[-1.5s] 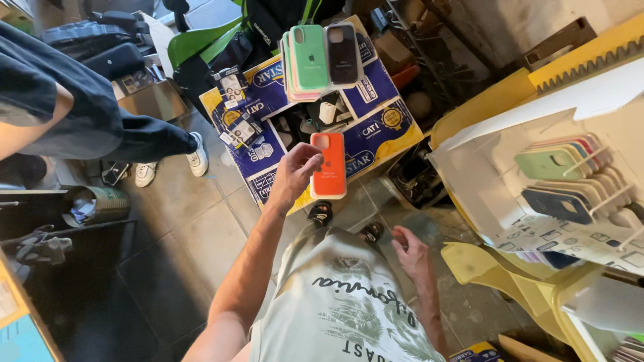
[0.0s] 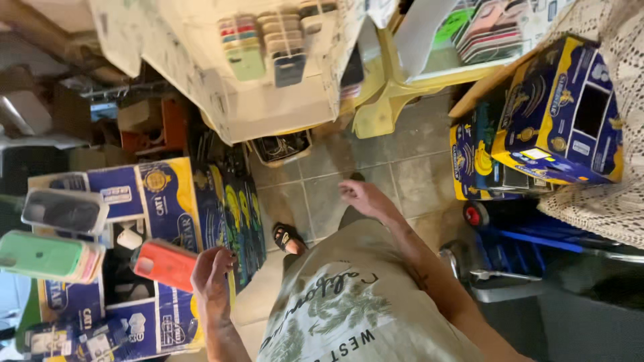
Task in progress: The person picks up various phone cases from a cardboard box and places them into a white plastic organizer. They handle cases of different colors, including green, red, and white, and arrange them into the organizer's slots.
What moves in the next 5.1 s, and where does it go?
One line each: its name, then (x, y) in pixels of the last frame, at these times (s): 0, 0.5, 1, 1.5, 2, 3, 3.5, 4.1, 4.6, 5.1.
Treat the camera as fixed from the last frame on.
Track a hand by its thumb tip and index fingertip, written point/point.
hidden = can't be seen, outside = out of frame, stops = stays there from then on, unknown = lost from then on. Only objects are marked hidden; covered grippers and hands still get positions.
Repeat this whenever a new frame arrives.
stack of assorted phone cases with green front: (491, 47) (491, 47) (491, 47) (493, 88) (417, 155) (367, 264) (430, 270) (537, 260) (550, 257) (521, 253)
thin rubber band: hidden hidden hidden hidden hidden (390, 288) (458, 268) (535, 261) (547, 258) hidden
left hand: (227, 256)/(231, 254) (430, 140)/(421, 124) (475, 67)/(485, 36) (486, 118)/(469, 95) (431, 189)/(396, 180) (370, 299)/(351, 262) (428, 296)/(409, 257) (536, 281)/(507, 243) (548, 279)/(523, 240) (517, 277)/(496, 237)
right hand: (345, 202)/(342, 190) (448, 156)/(443, 150) (489, 174)/(485, 169) (503, 142)/(495, 139) (435, 176)/(439, 171) (407, 280)/(401, 269) (478, 258)/(471, 250) (563, 199)/(547, 203) (559, 208)/(554, 215) (569, 179)/(573, 184)

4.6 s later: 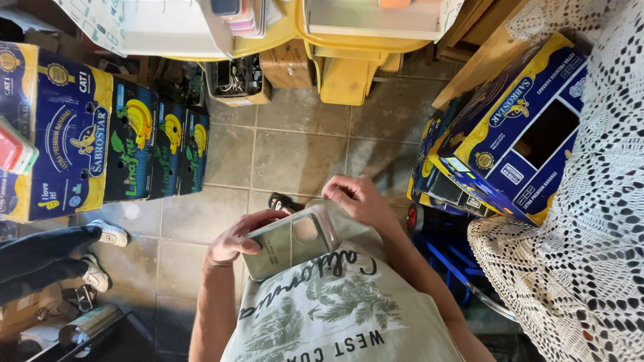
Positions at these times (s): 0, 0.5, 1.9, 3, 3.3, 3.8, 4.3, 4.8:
stack of assorted phone cases with green front: (290, 241) (279, 231) (58, 103) (20, 55) (25, 51) (15, 69) (13, 67) (35, 70)
black phone case in packaging: hidden hidden hidden outside outside outside outside (91, 13)
left hand: (259, 257)/(291, 220) (250, 249)/(276, 209) (75, 146)/(77, 126) (12, 79)/(28, 65) (24, 86)/(38, 72) (17, 100)/(32, 88) (5, 101)/(31, 82) (26, 105)/(46, 88)
right hand: (327, 197)/(326, 204) (362, 171)/(369, 179) (65, 134)/(61, 100) outside outside outside outside outside

